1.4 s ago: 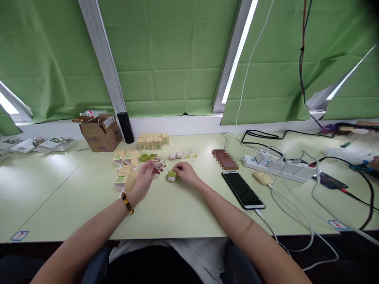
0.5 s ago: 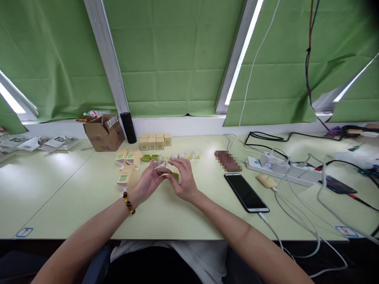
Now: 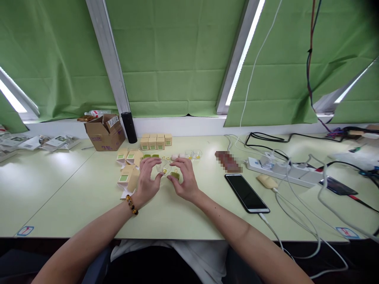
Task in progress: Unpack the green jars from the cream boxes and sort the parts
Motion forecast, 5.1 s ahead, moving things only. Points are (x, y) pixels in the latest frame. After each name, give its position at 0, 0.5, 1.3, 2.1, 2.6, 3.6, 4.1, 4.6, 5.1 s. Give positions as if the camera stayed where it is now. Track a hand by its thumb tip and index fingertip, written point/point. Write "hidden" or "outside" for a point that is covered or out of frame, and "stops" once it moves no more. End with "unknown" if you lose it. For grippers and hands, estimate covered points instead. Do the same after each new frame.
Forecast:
clear plastic cover: (166, 168) (179, 154) (198, 162) (200, 161) stops
green jar base: (175, 175) (175, 175) (175, 175) (174, 176) (170, 173) (167, 173) (163, 166) (165, 170) (165, 169)
white rounded jar insert: (174, 180) (174, 180) (174, 180) (171, 179) (171, 170) (169, 168) (169, 166) (170, 171) (170, 170)
left hand: (162, 171)/(162, 164) (164, 172)/(162, 159) (162, 172)/(167, 165) (161, 172)/(165, 165) (166, 177)/(169, 165) (166, 177)/(171, 165) (164, 164)/(166, 162) stops
right hand: (170, 175)/(170, 166) (185, 160)/(180, 160) (205, 164)/(202, 162) (180, 180)/(169, 174) (173, 180)/(169, 166) (173, 168)/(165, 175) (170, 174)/(171, 169) (169, 175)/(167, 167) (170, 173)/(166, 165)

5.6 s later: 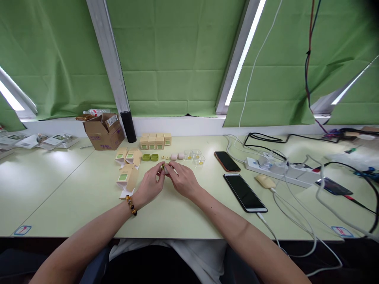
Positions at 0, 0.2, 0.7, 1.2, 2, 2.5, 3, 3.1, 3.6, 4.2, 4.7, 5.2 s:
white rounded jar insert: (168, 170) (168, 170) hidden hidden (171, 167) (180, 158) (181, 158) (180, 159) (179, 161) (180, 161) (181, 161) hidden
left hand: (165, 171)/(166, 162) (164, 172)/(167, 163) (163, 173)/(167, 166) (162, 172)/(168, 165) (168, 172)/(165, 164) (164, 168)/(161, 162) (164, 168)/(160, 161) (164, 167)/(160, 160) (163, 167)/(159, 160) (164, 169)/(160, 160) (164, 169)/(160, 161) (162, 168)/(159, 158)
right hand: (168, 172)/(163, 165) (169, 172)/(162, 166) (169, 172)/(163, 168) (169, 172)/(163, 166) (172, 168)/(170, 162) (185, 155)/(182, 154) (185, 155)/(183, 153) (183, 158)/(184, 152) (179, 166)/(180, 154) (189, 167)/(178, 156) (189, 168)/(178, 158) (178, 169)/(175, 168)

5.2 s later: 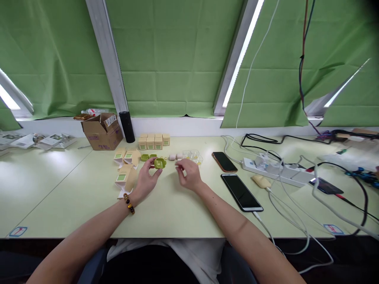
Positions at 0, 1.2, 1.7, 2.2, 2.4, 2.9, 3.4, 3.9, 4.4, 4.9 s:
green jar base: (160, 163) (164, 169) stops
left hand: (160, 168)/(157, 158) (164, 173)/(164, 160) (163, 171)/(162, 163) (161, 170)/(162, 167) (161, 170)/(162, 168) (162, 170)/(163, 171) (162, 170)/(163, 167) (165, 175)/(166, 163) stops
right hand: (177, 170)/(174, 168) (166, 176)/(162, 162) (172, 167)/(167, 164) (165, 176)/(167, 163) (164, 176)/(166, 163) (164, 177)/(165, 164) (164, 176)/(165, 163) (171, 176)/(165, 161) (168, 174)/(167, 163) (170, 174)/(168, 164)

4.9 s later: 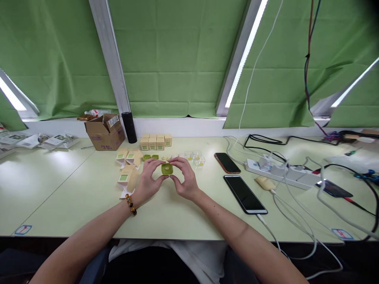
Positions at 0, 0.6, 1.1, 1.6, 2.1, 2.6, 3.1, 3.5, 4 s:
green jar base: (167, 169) (168, 173) (169, 173) (169, 172) (168, 170) (164, 168) (156, 161) (152, 158) (152, 157)
small yellow-green clip: hidden hidden hidden hidden hidden (168, 171) (172, 163) (167, 162) (167, 162)
left hand: (167, 173)/(165, 163) (165, 174)/(168, 167) (166, 175)/(168, 169) (165, 174)/(168, 168) (165, 173)/(167, 167) (162, 171)/(163, 165) (159, 166)/(155, 158) (156, 162)/(151, 156) (156, 160)/(152, 157)
right hand: (172, 174)/(170, 164) (173, 171)/(167, 171) (173, 171)/(170, 176) (174, 173)/(170, 176) (173, 174)/(169, 176) (173, 175)/(167, 176) (178, 163)/(175, 167) (173, 163)/(170, 165) (174, 162)/(170, 164)

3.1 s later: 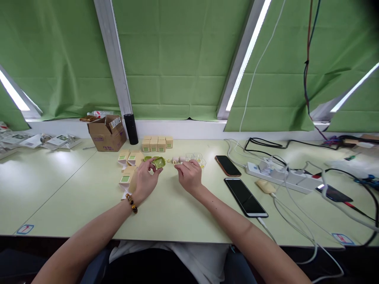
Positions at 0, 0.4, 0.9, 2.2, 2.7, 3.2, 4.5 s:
left hand: (160, 167)/(157, 159) (158, 163)/(153, 157) (157, 162)/(153, 159) (161, 168)/(158, 160) (157, 175)/(154, 173) (151, 165)/(153, 163) (156, 144)/(158, 144)
right hand: (179, 165)/(176, 169) (175, 165)/(171, 167) (175, 164)/(171, 166) (164, 186)/(163, 188) (165, 183)/(163, 184) (161, 180)/(156, 171) (167, 186)/(164, 186)

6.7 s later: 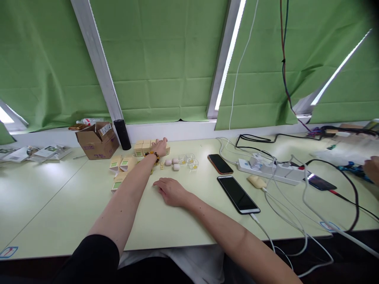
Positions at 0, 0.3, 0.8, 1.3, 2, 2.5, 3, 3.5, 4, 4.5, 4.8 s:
cream box with green label: (166, 148) (171, 145) (161, 175) (159, 180) (159, 174) (160, 173) (162, 179) stops
left hand: (166, 151)/(167, 142) (169, 145)/(165, 137) (158, 166)/(157, 163) (154, 172)/(155, 169) (156, 177)/(162, 168) (164, 181)/(156, 169) (160, 185)/(159, 174) (158, 184)/(158, 176) (162, 187)/(159, 174) stops
right hand: (161, 191)/(154, 187) (165, 182)/(160, 179) (172, 184)/(168, 162) (164, 187)/(161, 170) (163, 183)/(165, 162) (164, 179)/(165, 165) (167, 178)/(167, 167) (166, 180)/(165, 168) (162, 182)/(162, 169) (164, 184)/(161, 168) (164, 184)/(160, 167)

